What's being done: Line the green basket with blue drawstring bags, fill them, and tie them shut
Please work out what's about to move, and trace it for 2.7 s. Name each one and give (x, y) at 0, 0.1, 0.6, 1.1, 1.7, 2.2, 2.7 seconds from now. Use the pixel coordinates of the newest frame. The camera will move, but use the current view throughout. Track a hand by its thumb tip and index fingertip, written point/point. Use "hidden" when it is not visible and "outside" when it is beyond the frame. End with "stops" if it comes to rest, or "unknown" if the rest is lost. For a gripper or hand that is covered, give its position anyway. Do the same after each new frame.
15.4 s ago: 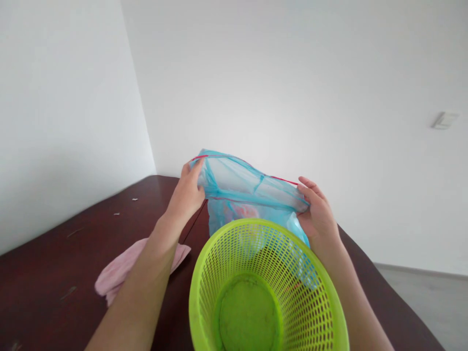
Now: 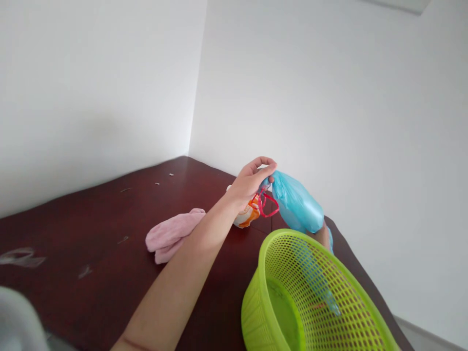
blue drawstring bag: (296, 203) (302, 206) outside hidden outside outside outside
blue drawstring bag: (313, 261) (313, 261) (313, 261) (313, 261) (313, 261) (313, 261) (320, 247)
left hand: (280, 165)/(274, 168) (284, 171)/(280, 171) (319, 208)/(325, 207) (264, 246)/(258, 232) (198, 279)/(192, 273) (198, 280)/(196, 281) (201, 283)/(197, 285)

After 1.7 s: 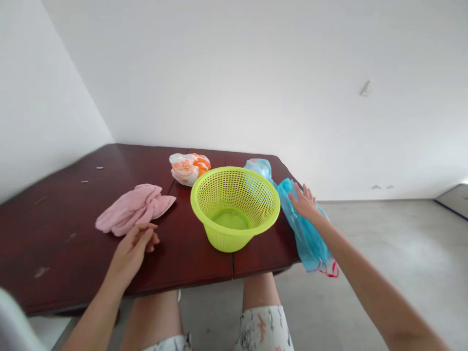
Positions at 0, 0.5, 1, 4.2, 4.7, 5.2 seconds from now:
blue drawstring bag: (307, 229) (303, 215) (300, 220) stops
left hand: (156, 227)/(155, 229) (158, 229)/(159, 231) (160, 229)/(161, 233) outside outside outside
right hand: (288, 194)/(295, 184) (281, 196)/(286, 190) (267, 199)/(267, 190) unknown

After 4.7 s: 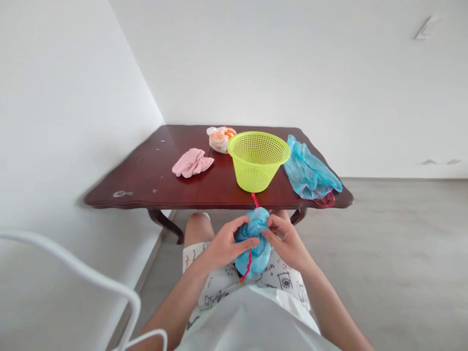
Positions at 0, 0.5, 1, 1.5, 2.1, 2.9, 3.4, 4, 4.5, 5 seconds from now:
blue drawstring bag: (253, 244) (261, 254) (271, 243) (261, 257) (287, 264) (269, 270) (269, 259) (268, 253) (259, 259) (256, 248)
left hand: (261, 241)/(257, 229) (249, 231)/(247, 235) (221, 222)/(221, 227) (193, 212)/(195, 214) (276, 274)/(272, 251) (246, 245)/(261, 269) (209, 274)/(224, 280) (233, 228)/(234, 228) (256, 233)/(254, 239) (245, 226)/(242, 231)
right hand: (260, 226)/(269, 235) (294, 232)/(300, 246) (316, 223)/(312, 235) (316, 227)/(307, 228) (305, 235)/(299, 249) (296, 230)/(295, 244) (322, 225)/(312, 232) (304, 226)/(296, 230) (286, 226)/(291, 240) (296, 231)/(289, 234)

